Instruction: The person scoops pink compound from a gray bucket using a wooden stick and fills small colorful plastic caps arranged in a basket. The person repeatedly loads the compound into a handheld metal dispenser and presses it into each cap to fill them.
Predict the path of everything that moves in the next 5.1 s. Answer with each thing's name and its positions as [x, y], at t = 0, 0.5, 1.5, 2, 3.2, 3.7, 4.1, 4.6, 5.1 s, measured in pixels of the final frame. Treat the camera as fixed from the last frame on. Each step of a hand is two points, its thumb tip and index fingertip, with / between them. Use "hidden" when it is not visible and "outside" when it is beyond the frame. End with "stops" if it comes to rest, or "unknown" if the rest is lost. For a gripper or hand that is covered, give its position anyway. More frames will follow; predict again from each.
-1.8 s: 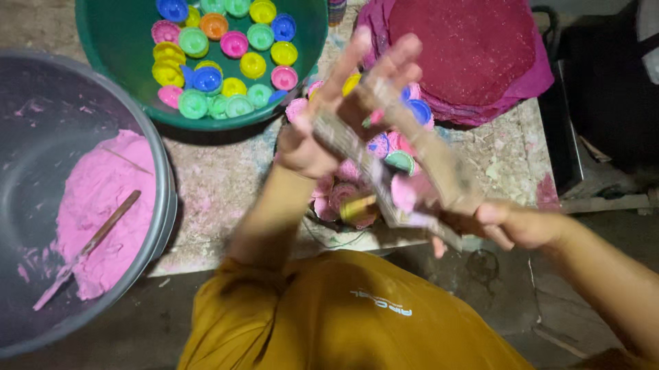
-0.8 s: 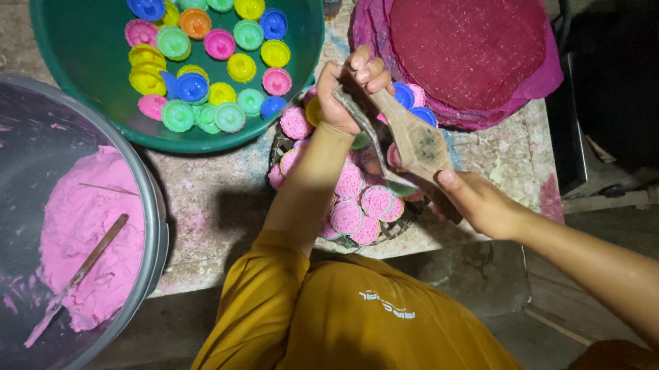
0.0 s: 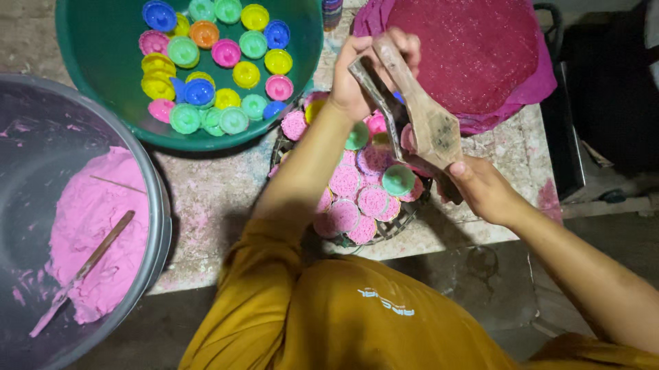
wooden hand press with brass nozzle: [424, 134] [455, 125] [557, 165] [539, 197] [525, 210] [536, 219] [520, 201] [476, 195] [512, 226]
round basket of colorful caps: [352, 166] [352, 166] [374, 160] [371, 156] [371, 161] [364, 176] [375, 174] [370, 182] [370, 182]
left hand: [371, 47]/[396, 56] [363, 151]/[373, 116] [327, 216]/[312, 193] [291, 164]/[297, 131] [319, 226]/[306, 200] [304, 225]/[290, 186] [298, 190]/[298, 155] [342, 228]/[359, 188] [342, 225]/[359, 189]
right hand: [456, 161]/[444, 188] [491, 166]/[447, 162] [573, 215]/[514, 180] [548, 253]/[492, 209] [530, 269]/[477, 214] [541, 281]/[491, 221] [541, 266]/[478, 213] [524, 257]/[434, 226] [555, 298]/[451, 234]

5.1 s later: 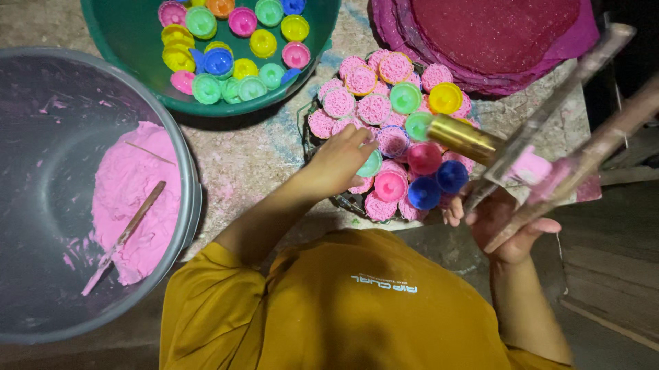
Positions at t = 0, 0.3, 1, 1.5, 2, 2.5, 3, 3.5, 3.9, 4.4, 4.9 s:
wooden hand press with brass nozzle: [525, 166] [404, 175] [387, 134] [389, 139] [388, 136] [397, 123] [406, 116] [454, 102] [435, 112] [290, 295] [53, 337]
left hand: [360, 181]/[376, 145] [310, 92]/[382, 57] [300, 83]/[311, 91] [306, 82]/[316, 92] [310, 75]/[319, 86] [316, 54]/[326, 69] [341, 107]/[359, 101] [345, 175]/[347, 153] [354, 184]/[352, 144] [274, 306]/[269, 286] outside/[81, 353]
right hand: [565, 229]/[465, 182] [463, 189]/[416, 201] [418, 159]/[434, 168] [421, 161]/[433, 183] [417, 158]/[422, 167] [425, 144]/[431, 148] [438, 143]/[439, 154] [495, 142]/[455, 141] [454, 172]/[447, 154] [331, 299]/[308, 237] [148, 301]/[145, 271]

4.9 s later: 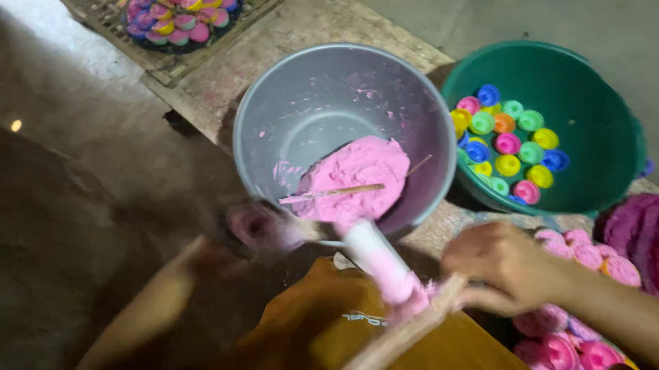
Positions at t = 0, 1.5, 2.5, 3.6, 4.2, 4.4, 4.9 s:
wooden hand press with brass nozzle: [345, 257] [272, 159] [327, 175] [323, 152] [284, 121] [277, 114] [275, 116]
wooden scooping stick: [333, 192] [364, 195] [374, 195] [362, 161] [327, 169] [342, 161] [335, 159]
left hand: [315, 292]/[331, 279] [280, 179]/[277, 171] [347, 199]/[342, 166] [339, 175]/[334, 138] [298, 134]/[283, 109] [295, 131]/[280, 114] [279, 128]/[255, 91]
right hand: [451, 307]/[449, 282] [368, 204]/[362, 203] [363, 203]/[348, 181] [379, 177]/[373, 162] [334, 175]/[324, 150] [354, 179]/[343, 159] [343, 173]/[329, 153]

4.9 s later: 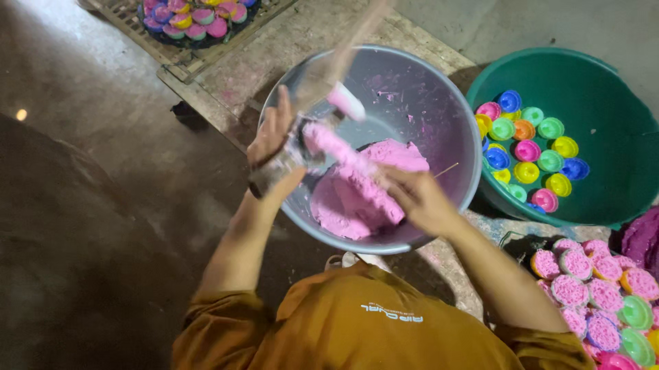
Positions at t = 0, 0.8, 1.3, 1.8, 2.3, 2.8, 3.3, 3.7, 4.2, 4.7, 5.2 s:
wooden hand press with brass nozzle: [307, 123] [521, 257] outside outside outside outside outside outside outside outside outside
wooden scooping stick: [362, 168] [351, 220] stops
left hand: [311, 136]/[289, 97] [472, 286]/[495, 261] outside outside [647, 309]/outside [628, 293]/[641, 300] [633, 296]/[647, 304] [634, 295]/[645, 304] outside [582, 360]/[595, 333] outside
right hand: [380, 186]/[365, 165] [658, 273]/[628, 182] outside outside outside outside outside outside outside outside outside

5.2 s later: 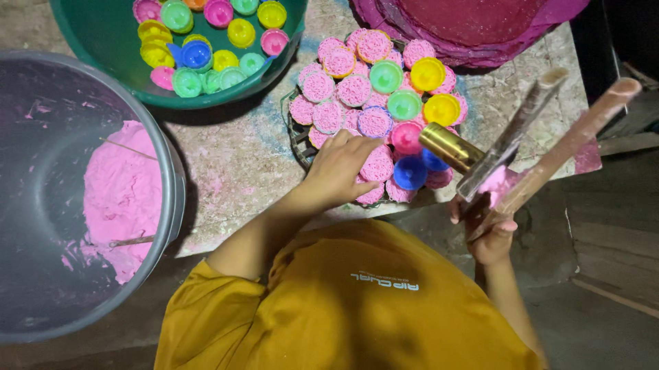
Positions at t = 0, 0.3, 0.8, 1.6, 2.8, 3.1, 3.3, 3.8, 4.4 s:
wooden hand press with brass nozzle: [496, 182] [512, 193] [485, 162] [436, 117] [484, 100] [524, 150] [547, 169] [567, 176] [561, 174]
left hand: [375, 185]/[381, 141] [376, 189]/[383, 142] [396, 174]/[390, 121] [364, 43]/[371, 64] [407, 120]/[403, 78] [391, 162]/[405, 137] [396, 165]/[405, 137] [408, 161]/[423, 137] [392, 152]/[406, 129]
right hand: [516, 230]/[478, 186] [527, 240]/[485, 199] [514, 211]/[466, 200] [459, 132]/[475, 152] [514, 132]/[493, 151] [544, 195]/[500, 177] [555, 209]/[511, 188] [569, 217]/[517, 198] [561, 214]/[518, 193]

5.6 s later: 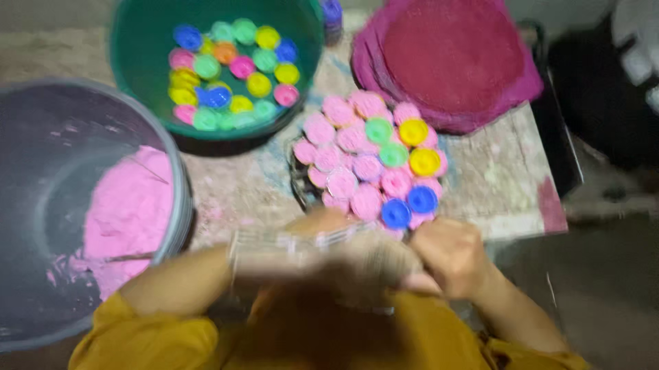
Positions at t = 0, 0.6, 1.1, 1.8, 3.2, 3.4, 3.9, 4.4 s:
wooden hand press with brass nozzle: [366, 262] [198, 335] [121, 238] [8, 262] outside outside [29, 244] outside
wooden scooping stick: [105, 259] [105, 259] [105, 259] hidden [106, 243] [89, 241] [29, 242] [30, 232]
left hand: [367, 286]/[391, 268] [156, 361]/[164, 341] [129, 275]/[151, 266] [78, 287]/[78, 272] outside outside [61, 237]/[28, 211] [42, 229]/[2, 218]
right hand: [400, 280]/[421, 249] [271, 319]/[286, 279] [65, 187]/[11, 183] [31, 229]/outside [129, 238]/[118, 240] [113, 223]/[104, 226] [49, 249]/[8, 242] [63, 233]/[73, 236]

